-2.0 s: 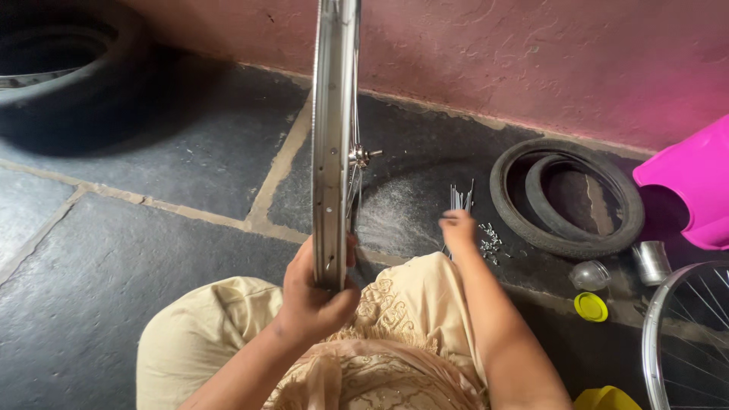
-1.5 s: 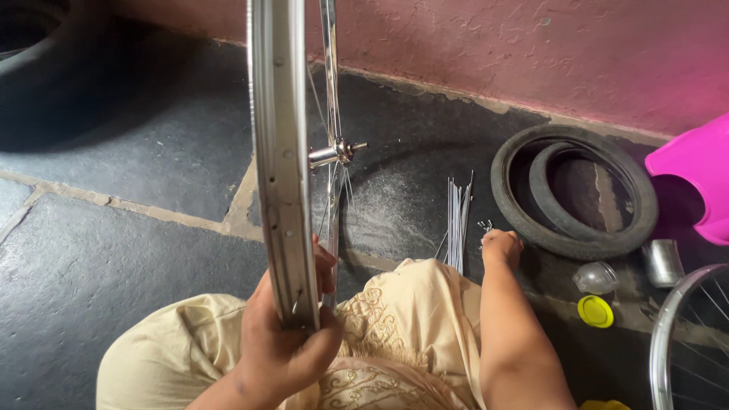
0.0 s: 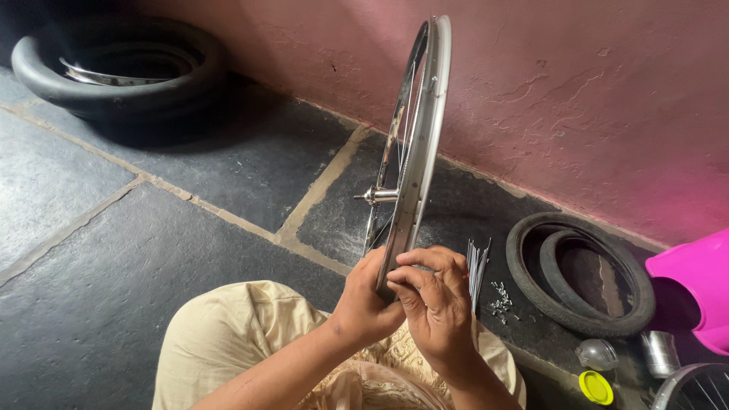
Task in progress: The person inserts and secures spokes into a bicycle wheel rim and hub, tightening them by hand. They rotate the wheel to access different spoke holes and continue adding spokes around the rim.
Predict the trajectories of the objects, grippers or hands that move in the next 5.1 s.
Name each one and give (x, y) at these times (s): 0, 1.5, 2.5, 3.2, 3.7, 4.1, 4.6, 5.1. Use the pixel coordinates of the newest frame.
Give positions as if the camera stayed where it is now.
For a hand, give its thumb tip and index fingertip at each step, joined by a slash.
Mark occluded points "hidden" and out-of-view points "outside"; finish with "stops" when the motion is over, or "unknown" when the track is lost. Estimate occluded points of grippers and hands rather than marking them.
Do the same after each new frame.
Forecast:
silver bicycle wheel with hub and spokes: (408, 171) (409, 170) (411, 170) (410, 170) (391, 171) (407, 177) (393, 159) (405, 154)
small metal spoke nipple: hidden (394, 289) (390, 295) (389, 296) (358, 281) (361, 296) (378, 182) (420, 104)
left hand: (407, 290)/(409, 261) (406, 296)/(407, 262) (404, 299)/(404, 272) (401, 298)/(402, 271) (375, 299)/(379, 278) (371, 306)/(380, 282) (380, 231)/(372, 182) (391, 249)/(382, 226)
right hand: (390, 284)/(395, 275) (385, 306)/(396, 279) (377, 300)/(391, 285) (377, 301)/(391, 286) (440, 229)/(443, 226) (394, 216)/(400, 223) (383, 236)/(377, 243) (410, 252)/(401, 264)

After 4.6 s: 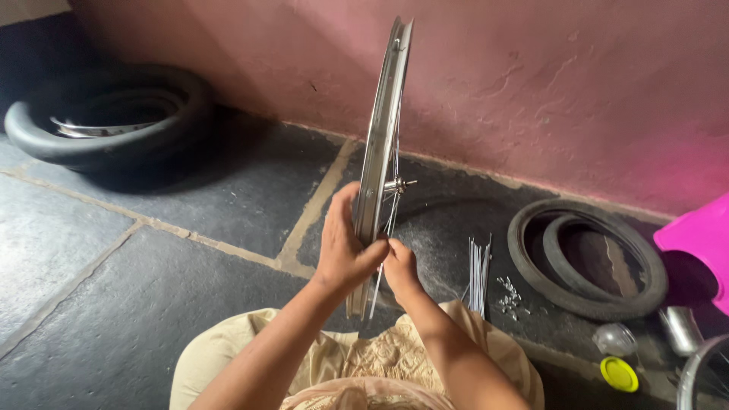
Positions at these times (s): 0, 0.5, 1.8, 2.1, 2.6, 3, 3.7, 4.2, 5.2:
silver bicycle wheel with hub and spokes: (382, 169) (392, 163) (388, 187) (388, 187) (392, 187) (402, 184) (388, 185) (377, 208) (367, 201)
small metal spoke nipple: (370, 194) (400, 112) (397, 97) (396, 97) (402, 101) (416, 107) (394, 94) hidden hidden
left hand: (376, 243)/(360, 196) (391, 259)/(379, 237) (405, 292)/(390, 281) (400, 290)/(383, 287) (402, 301)/(387, 293) (410, 304)/(387, 301) (397, 307)/(391, 263) (378, 333)/(382, 299) (373, 336)/(376, 277)
right hand: (384, 245)/(380, 253) (412, 258)/(404, 271) (393, 238)/(387, 249) (405, 262)/(413, 243) (377, 272)/(383, 253) (380, 286)/(387, 261) (422, 260)/(426, 239) (515, 311)/(513, 297) (511, 296)/(509, 297)

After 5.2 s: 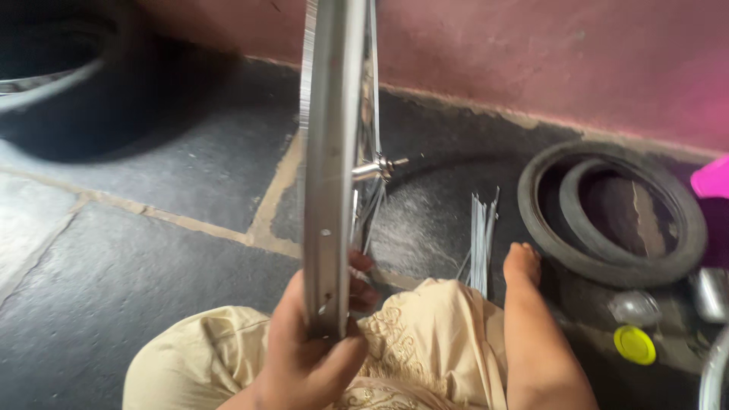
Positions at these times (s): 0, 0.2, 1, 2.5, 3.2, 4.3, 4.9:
silver bicycle wheel with hub and spokes: (339, 169) (364, 145) (405, 138) (397, 137) (395, 140) (379, 140) (380, 143)
small metal spoke nipple: hidden outside (449, 14) (428, 22) (426, 26) (394, 24) (403, 35)
small metal spoke nipple: hidden hidden hidden (379, 296) (381, 297) (358, 281) (347, 288)
left hand: (353, 334)/(354, 267) (372, 312)/(377, 255) (411, 290)/(398, 262) (404, 286)/(393, 265) (402, 290)/(393, 267) (380, 292)/(381, 264) (362, 304)/(373, 264)
right hand: (516, 244)/(514, 245) (520, 236)/(519, 236) (397, 295)/(401, 293) (381, 309)/(385, 287) (370, 307)/(377, 288) (386, 279)/(401, 271) (398, 179)/(406, 189)

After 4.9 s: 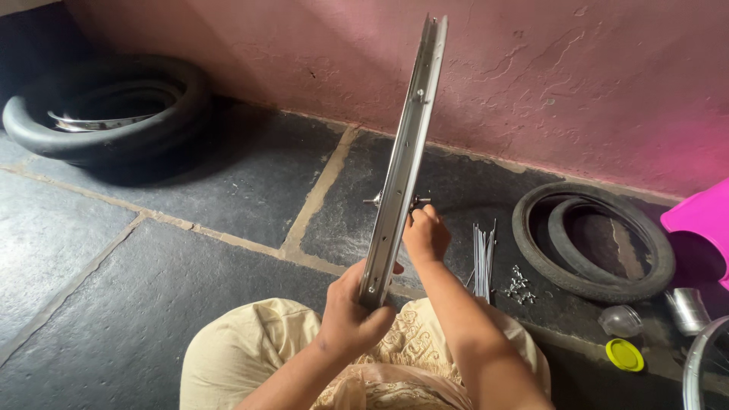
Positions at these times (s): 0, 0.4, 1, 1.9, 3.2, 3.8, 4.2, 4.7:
silver bicycle wheel with hub and spokes: (401, 171) (391, 156) (389, 160) (391, 160) (410, 177) (338, 188) (301, 183) (309, 180)
small metal spoke nipple: (420, 95) (423, 27) hidden hidden hidden hidden hidden hidden
small metal spoke nipple: (371, 289) (377, 180) (395, 52) hidden hidden hidden hidden hidden
left hand: (384, 303)/(394, 268) (382, 227)/(364, 189) (407, 195)/(393, 180) (415, 247)/(387, 237) (397, 291)/(408, 251) (334, 283)/(337, 247) (292, 290)/(278, 289) (297, 297)/(308, 261)
right hand: (407, 214)/(414, 222) (402, 227)/(401, 234) (393, 258)/(385, 255) (430, 230)/(421, 231) (403, 245)/(388, 243) (488, 279)/(493, 271) (491, 266)/(493, 256) (503, 255)/(505, 257)

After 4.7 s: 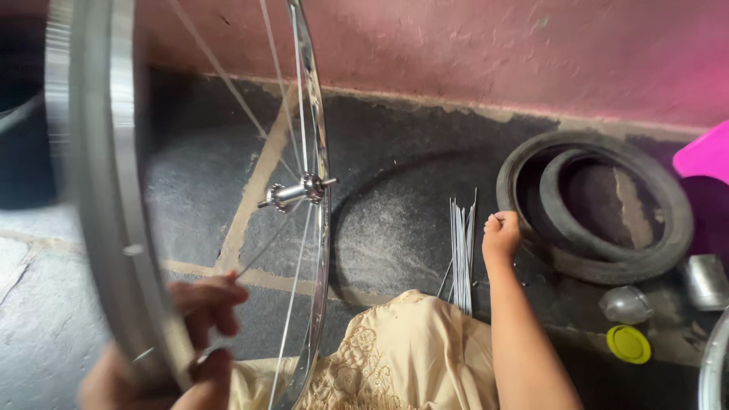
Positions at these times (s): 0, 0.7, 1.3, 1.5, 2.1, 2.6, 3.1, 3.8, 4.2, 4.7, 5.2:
silver bicycle wheel with hub and spokes: (205, 199) (318, 166) (322, 173) (325, 171) (333, 165) (329, 172) (328, 172) (323, 174) (323, 172) (294, 168) (284, 204)
small metal spoke nipple: (498, 220) (342, 308) hidden hidden hidden hidden hidden hidden hidden hidden hidden
left hand: (211, 365)/(217, 318) (352, 293)/(341, 254) (367, 289)/(354, 259) (366, 289)/(353, 260) (369, 283)/(358, 264) (369, 294)/(354, 272) (365, 292)/(354, 271) (365, 302)/(350, 279) (363, 299)/(353, 274) (326, 296)/(314, 272) (330, 358)/(247, 299)
right hand: (491, 213)/(493, 214) (354, 314)/(357, 301) (328, 301)/(327, 287) (327, 309)/(325, 297) (330, 312)/(324, 281) (335, 315)/(318, 306) (317, 316)/(315, 307) (321, 333)/(310, 320) (318, 324)/(311, 315) (279, 329)/(269, 320) (284, 359)/(312, 250)

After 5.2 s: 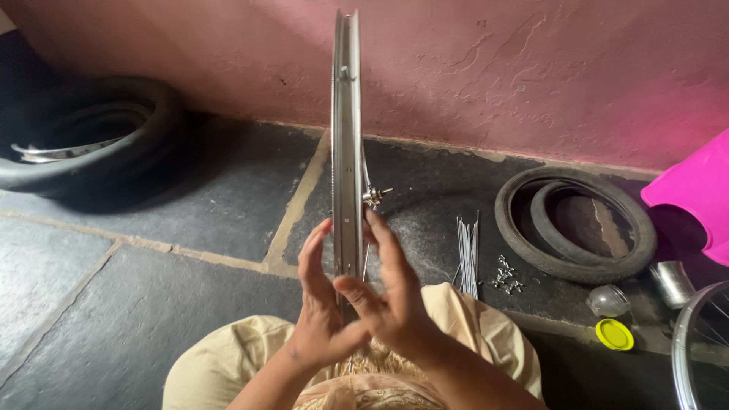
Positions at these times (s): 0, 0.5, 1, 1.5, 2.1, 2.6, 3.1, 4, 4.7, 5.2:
silver bicycle wheel with hub and spokes: (350, 182) (314, 182) (306, 191) (292, 174) (292, 186) (301, 194) (247, 164) (280, 178) (322, 181) (319, 186)
left hand: (370, 309)/(319, 246) (315, 238)/(305, 204) (344, 208)/(340, 201) (316, 181)/(312, 184) (328, 198)/(327, 201) (318, 233)/(314, 230) (303, 188)/(300, 184) (316, 200)/(310, 204) (327, 192)/(321, 195) (324, 201)/(319, 205)
right hand: (346, 285)/(367, 212) (309, 310)/(317, 258) (305, 314)/(303, 290) (327, 316)/(341, 326) (375, 262)/(375, 242) unknown

